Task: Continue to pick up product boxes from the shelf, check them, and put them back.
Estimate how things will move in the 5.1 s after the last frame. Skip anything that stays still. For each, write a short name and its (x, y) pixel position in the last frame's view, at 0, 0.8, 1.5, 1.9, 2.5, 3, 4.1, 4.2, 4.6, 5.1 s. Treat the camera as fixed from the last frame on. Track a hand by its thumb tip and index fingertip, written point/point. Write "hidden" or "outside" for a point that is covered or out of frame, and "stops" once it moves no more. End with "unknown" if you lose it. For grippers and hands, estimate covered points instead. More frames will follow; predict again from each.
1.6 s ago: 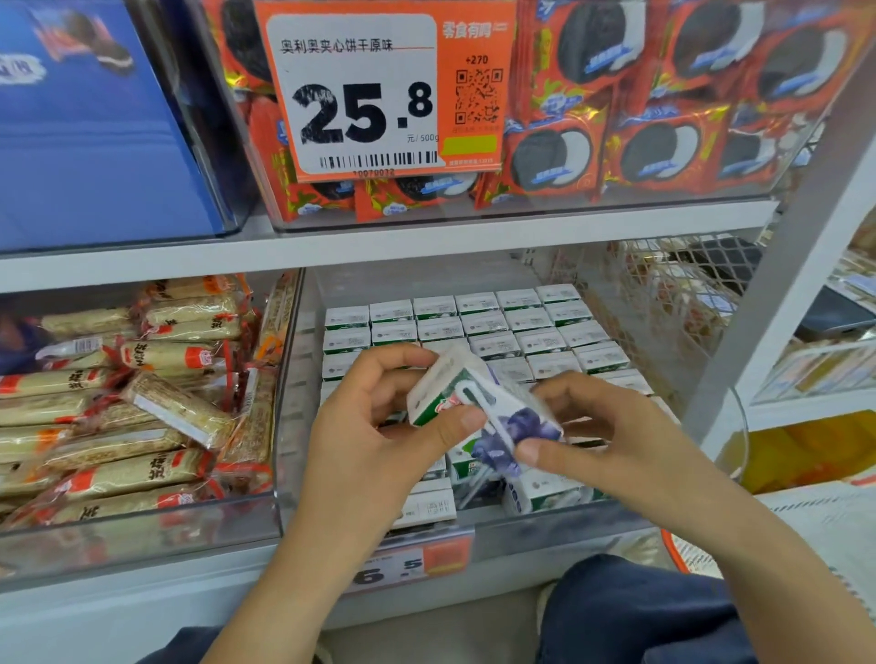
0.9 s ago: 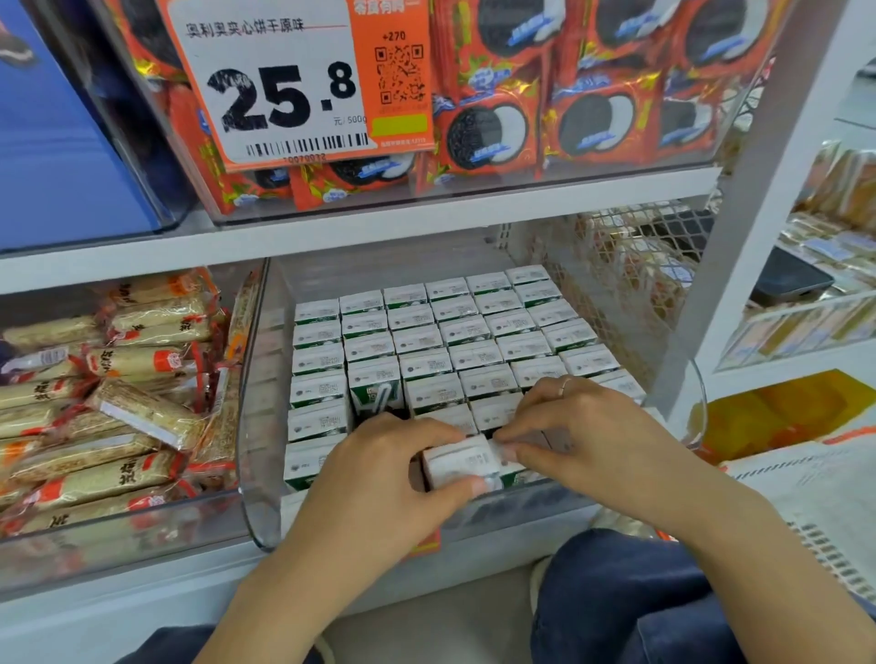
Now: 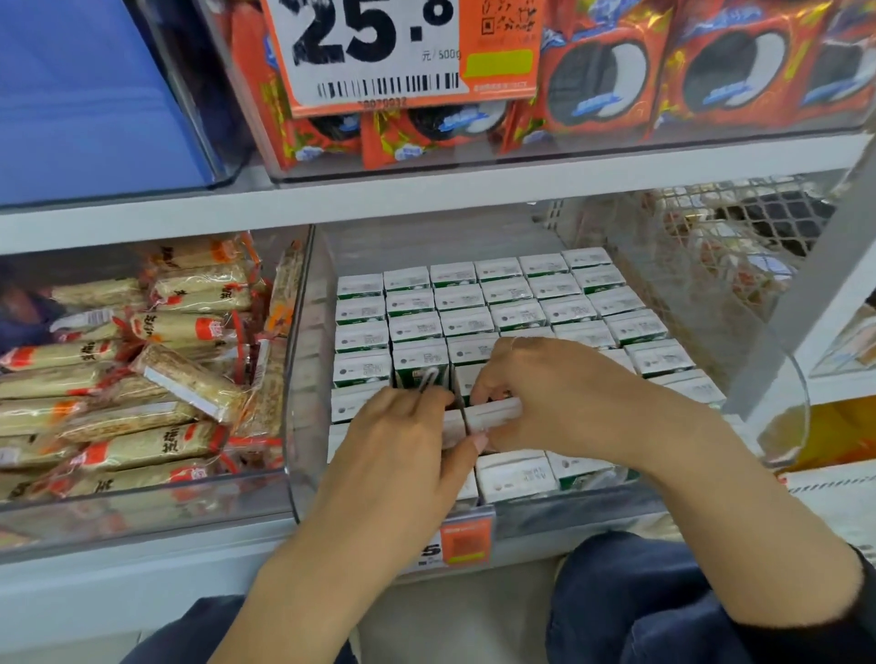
small grape juice carton: (494, 415) (559, 393) (525, 358) (533, 359) (500, 342) (490, 365) (483, 337) (489, 357) (499, 372) (531, 389)
left hand: (490, 426)/(462, 383) (537, 397)/(527, 379) (504, 400)/(481, 330) (513, 402)/(493, 329) (481, 358)/(481, 315) (542, 407)/(487, 333) (515, 408)/(437, 291) (532, 411)/(448, 302) (515, 417)/(466, 308) (526, 457)/(519, 368)
right hand: (469, 436)/(461, 404) (584, 320)/(556, 358) (519, 349)/(524, 281) (516, 353)/(532, 284) (533, 352)/(503, 321) (513, 374)/(514, 359) (519, 405)/(524, 308) (528, 414)/(532, 311) (539, 414)/(540, 313) (489, 457)/(508, 307)

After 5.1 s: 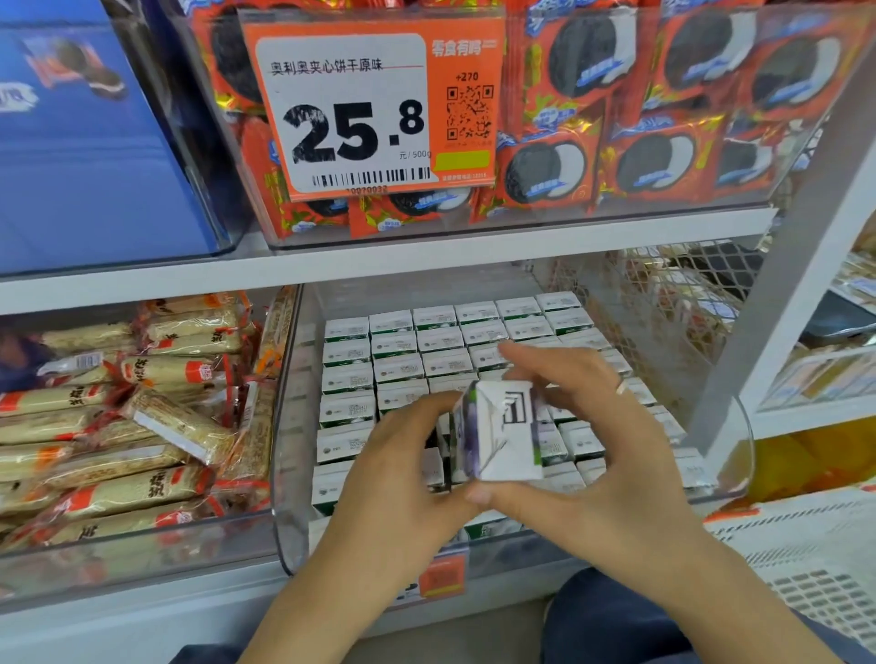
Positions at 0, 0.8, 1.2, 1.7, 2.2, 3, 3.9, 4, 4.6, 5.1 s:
small grape juice carton: (498, 430) (492, 392) (475, 427) (491, 453) (477, 464) (469, 460) stops
small grape juice carton: hidden hidden (465, 415) (465, 415) (465, 415) (457, 401) (462, 369) (463, 368) (460, 360) (470, 367)
left hand: (500, 493)/(490, 410) (476, 421)/(464, 356) (462, 425)/(466, 373) (490, 462)/(492, 415) (487, 457)/(483, 418) (456, 433)/(442, 376) (450, 413)/(421, 357) (448, 415)/(422, 359) (448, 382)/(426, 356) (446, 428)/(434, 355)
right hand: (459, 494)/(477, 356) (543, 365)/(495, 392) (527, 450)/(518, 422) (529, 450)/(522, 427) (466, 421)/(456, 397) (444, 408)/(453, 380) (510, 348)/(494, 331) (511, 350)/(499, 328) (504, 359)/(506, 325) (530, 388)/(510, 314)

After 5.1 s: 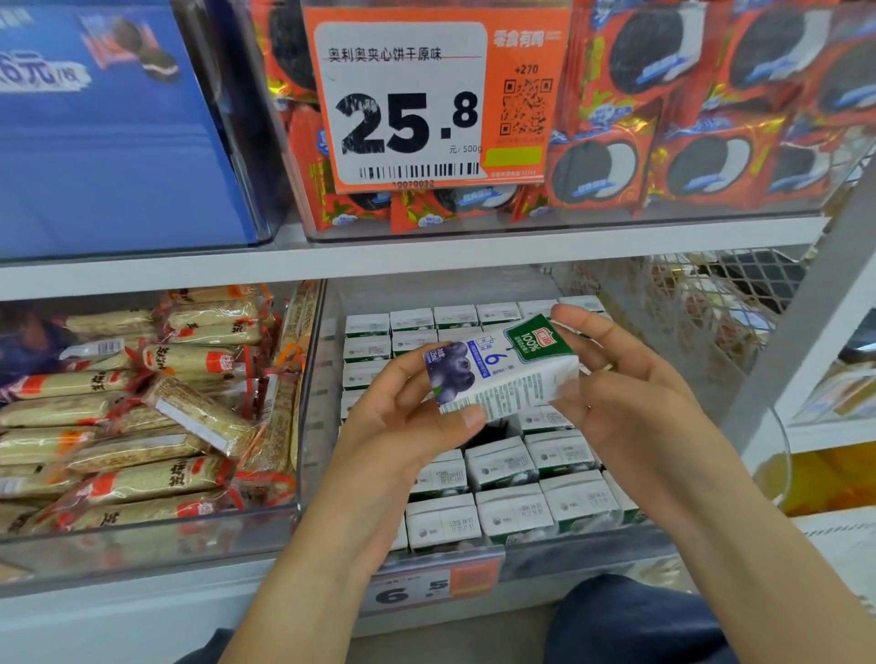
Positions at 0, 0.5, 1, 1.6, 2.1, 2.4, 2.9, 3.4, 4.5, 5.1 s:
small grape juice carton: (501, 370) (511, 365) (511, 370) (490, 369) (501, 397) (545, 378) (499, 387) (492, 356) (507, 394) (482, 424)
left hand: (477, 432)/(464, 356) (506, 434)/(472, 356) (514, 417)/(483, 350) (502, 413)/(470, 355) (502, 425)/(483, 372) (546, 450)/(503, 337) (507, 417)/(485, 374) (457, 373)/(462, 350) (504, 452)/(486, 445) (474, 433)/(472, 411)
right hand: (564, 393)/(543, 317) (578, 390)/(554, 306) (550, 397)/(531, 325) (547, 394)/(522, 325) (508, 429)/(515, 328) (574, 349)/(549, 335) (524, 366)/(503, 398) (536, 381)/(514, 336) (504, 406)/(481, 346) (488, 416)/(465, 398)

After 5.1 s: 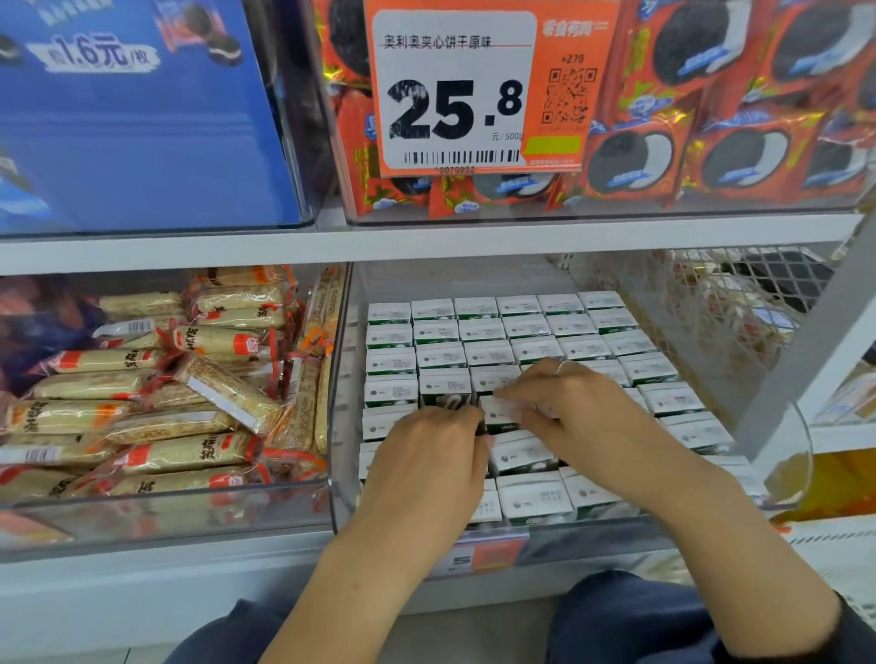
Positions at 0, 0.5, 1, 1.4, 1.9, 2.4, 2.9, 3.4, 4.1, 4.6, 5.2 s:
small grape juice carton: (494, 378) (494, 378) (502, 370) (555, 347) (526, 370) (543, 385) (521, 394) (519, 391) (506, 378) (513, 381) (507, 359)
left hand: (496, 419)/(493, 399) (502, 415)/(494, 402) (499, 417)/(495, 396) (496, 395)/(470, 338) (529, 400)/(505, 360) (525, 418)/(511, 365) (532, 413)/(517, 360) (497, 374)/(508, 359) (542, 408)/(516, 354) (538, 420)/(507, 348) (494, 378)/(493, 349)
right hand: (509, 404)/(486, 386) (487, 385)/(489, 356) (491, 370)/(501, 341) (580, 321)/(595, 318) (575, 355)/(554, 332) (546, 379)/(537, 333) (521, 396)/(527, 338) (534, 386)/(511, 363) (513, 378)/(518, 359) (526, 384)/(522, 358) (514, 395)/(535, 351)

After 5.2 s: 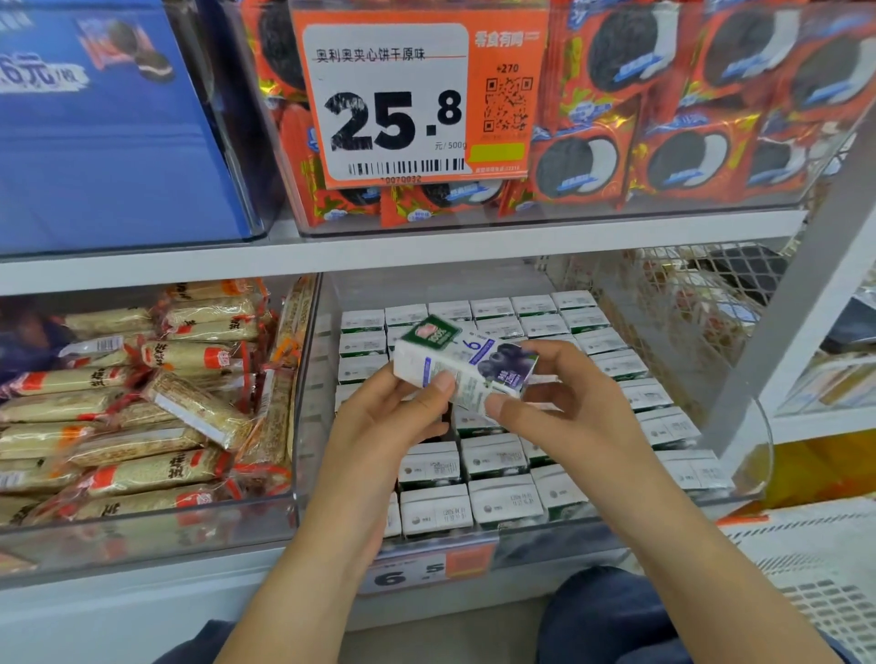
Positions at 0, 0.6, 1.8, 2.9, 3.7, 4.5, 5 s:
small grape juice carton: (464, 366) (474, 383) (499, 360) (468, 386) (469, 388) hidden hidden
small grape juice carton: hidden hidden hidden (457, 357) (463, 354) (482, 398) (482, 397)
left hand: (456, 384)/(457, 355) (429, 380)/(456, 378) (468, 396)/(457, 331) (459, 421)/(425, 366) (454, 417)/(425, 366) (513, 426)/(484, 399) (505, 425)/(467, 378)
right hand: (479, 399)/(500, 354) (460, 422)/(493, 337) (487, 377)/(483, 324) (462, 379)/(455, 367) (442, 357)/(458, 338) (534, 370)/(504, 346) (481, 393)/(485, 339)

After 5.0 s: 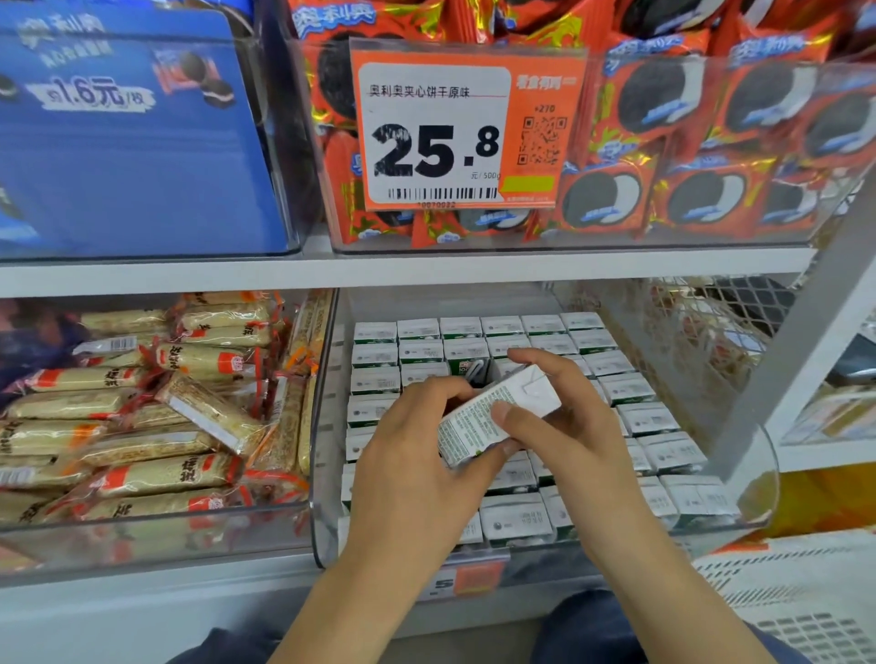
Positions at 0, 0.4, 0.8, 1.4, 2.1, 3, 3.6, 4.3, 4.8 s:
small grape juice carton: (498, 415) (498, 405) (499, 401) (482, 399) (503, 383) (499, 412) (511, 394) (486, 403) (499, 396)
left hand: (519, 443)/(482, 395) (518, 427)/(494, 382) (487, 405)/(497, 379) (491, 391)/(462, 376) (489, 408)/(476, 365) (495, 454)/(479, 382) (528, 418)/(485, 382) (504, 415)/(471, 367) (490, 407)/(498, 385)
right hand: (497, 411)/(503, 358) (496, 389)/(512, 343) (517, 399)/(495, 376) (482, 418)/(488, 360) (517, 406)/(518, 375) (494, 461)/(514, 354) (534, 402)/(529, 371) (482, 429)/(493, 377) (524, 393)/(495, 381)

